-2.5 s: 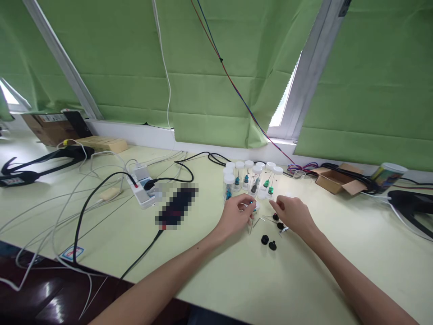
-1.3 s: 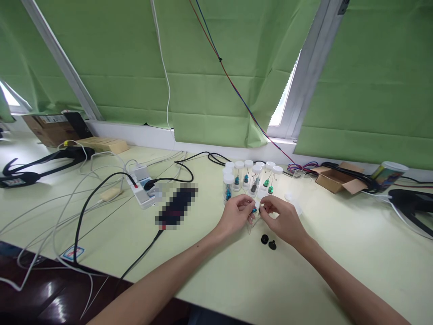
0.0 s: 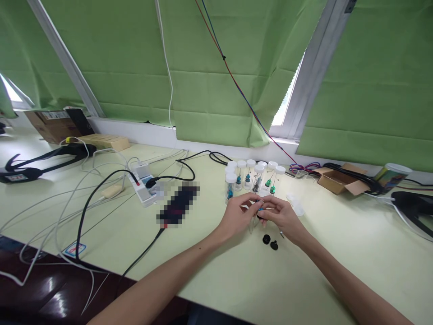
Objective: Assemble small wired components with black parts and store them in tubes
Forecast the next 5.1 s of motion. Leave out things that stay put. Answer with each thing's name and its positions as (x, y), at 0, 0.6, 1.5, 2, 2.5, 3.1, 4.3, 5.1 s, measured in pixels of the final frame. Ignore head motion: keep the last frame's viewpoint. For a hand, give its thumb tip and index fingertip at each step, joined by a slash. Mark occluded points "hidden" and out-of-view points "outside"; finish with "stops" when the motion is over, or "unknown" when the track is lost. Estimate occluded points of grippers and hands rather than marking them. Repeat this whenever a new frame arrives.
blue wired component: (259, 209) (257, 208) (258, 205) (259, 203) (257, 203) (257, 205) (256, 203) (251, 200)
small black round part: (260, 215) (259, 211) (260, 208) (263, 208) (265, 206) (265, 207) (265, 206) (262, 205)
left hand: (263, 202)/(265, 204) (260, 201)/(262, 201) (259, 200)/(261, 200) (258, 200)/(260, 199) (264, 208)/(262, 202) (263, 209)/(261, 205) (263, 207)/(257, 202) (260, 201)/(255, 200)
right hand: (259, 212)/(257, 204) (259, 214)/(257, 202) (263, 205)/(259, 201) (265, 201)/(262, 201) (266, 198)/(264, 204) (265, 198)/(264, 208) (268, 197)/(265, 216) (264, 201)/(262, 214)

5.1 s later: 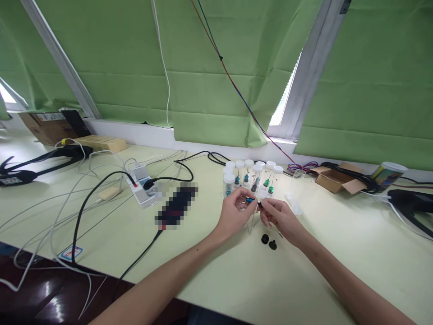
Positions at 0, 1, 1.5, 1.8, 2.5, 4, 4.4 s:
blue wired component: (250, 200) (253, 203) (260, 193) (259, 194) (260, 193) (258, 197) (262, 194)
small black round part: (260, 205) (258, 206) (263, 198) (263, 199) (264, 199) (265, 201) (268, 198)
left hand: (258, 201)/(253, 201) (252, 196)/(255, 196) (255, 198)/(260, 197) (253, 193)/(250, 204) (247, 188)/(246, 204) (241, 184)/(252, 190) (245, 187)/(255, 195)
right hand: (262, 201)/(260, 214) (260, 203)/(257, 215) (268, 196)/(263, 203) (266, 198)/(263, 202) (268, 198)/(266, 201) (268, 198)/(268, 204) (271, 196)/(270, 201)

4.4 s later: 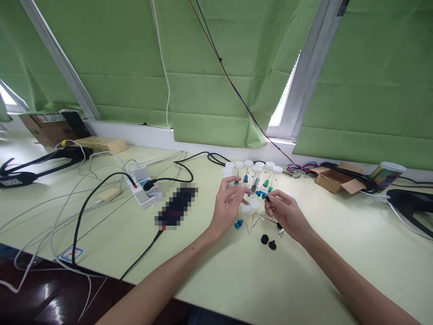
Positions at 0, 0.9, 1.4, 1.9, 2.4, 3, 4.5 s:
left hand: (244, 188)/(254, 196) (237, 183)/(250, 191) (234, 182)/(248, 190) (240, 187)/(252, 193) (242, 187)/(253, 194) (240, 185)/(253, 193) (245, 192)/(255, 196)

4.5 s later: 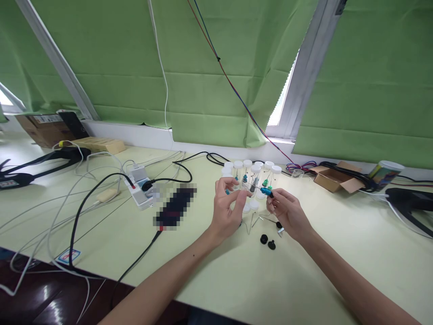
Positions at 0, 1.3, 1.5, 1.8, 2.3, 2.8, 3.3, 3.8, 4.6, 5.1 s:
blue wired component: (266, 191) (263, 193) (265, 193) (266, 193) (260, 200) (262, 196) (266, 193) (268, 196) (264, 194) (268, 193)
small black round part: (271, 194) (269, 196) (270, 195) (271, 196) (266, 201) (267, 197) (272, 196) (273, 199) (270, 196) (273, 196)
left hand: (244, 192)/(254, 196) (248, 193)/(253, 201) (247, 192)/(253, 200) (242, 187)/(252, 193) (237, 183)/(250, 191) (242, 186)/(252, 193) (241, 185)/(253, 193) (238, 184)/(251, 194) (246, 192)/(257, 197) (241, 189)/(255, 197)

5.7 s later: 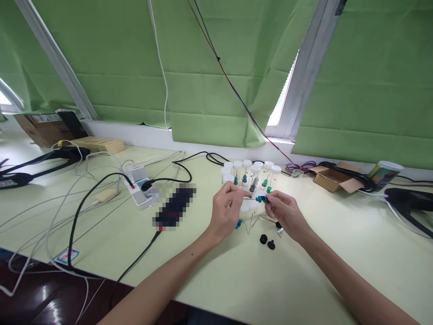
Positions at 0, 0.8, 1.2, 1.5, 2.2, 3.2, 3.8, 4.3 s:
blue wired component: (261, 199) (266, 197) (262, 199) (265, 194) (269, 192) (266, 198) (268, 194) (271, 194)
small black round part: (267, 200) (272, 199) (268, 200) (270, 196) (274, 194) (271, 198) (273, 195) (275, 194)
left hand: (242, 191)/(254, 199) (236, 186)/(251, 193) (240, 188)/(253, 196) (246, 191)/(257, 197) (247, 193)/(256, 207) (248, 194)/(255, 204) (255, 201)/(255, 218) (250, 195)/(254, 217)
right hand: (269, 196)/(269, 203) (273, 194)/(275, 203) (269, 194)/(271, 203) (272, 192)/(274, 200) (276, 190)/(277, 198) (271, 192)/(273, 201) (273, 190)/(273, 198) (276, 190)/(278, 199)

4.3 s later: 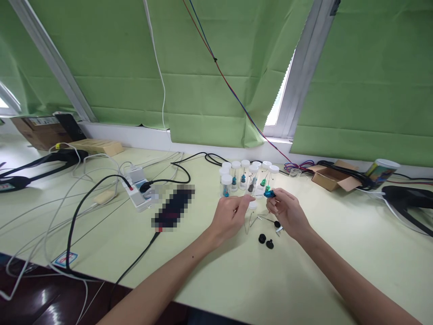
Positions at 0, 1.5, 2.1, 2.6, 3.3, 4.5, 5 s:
left hand: (248, 196)/(252, 217) (260, 211)/(264, 196) (261, 213)/(265, 206) (258, 204)/(259, 197) (251, 193)/(260, 202) (257, 212)/(262, 202) (260, 216)/(265, 206)

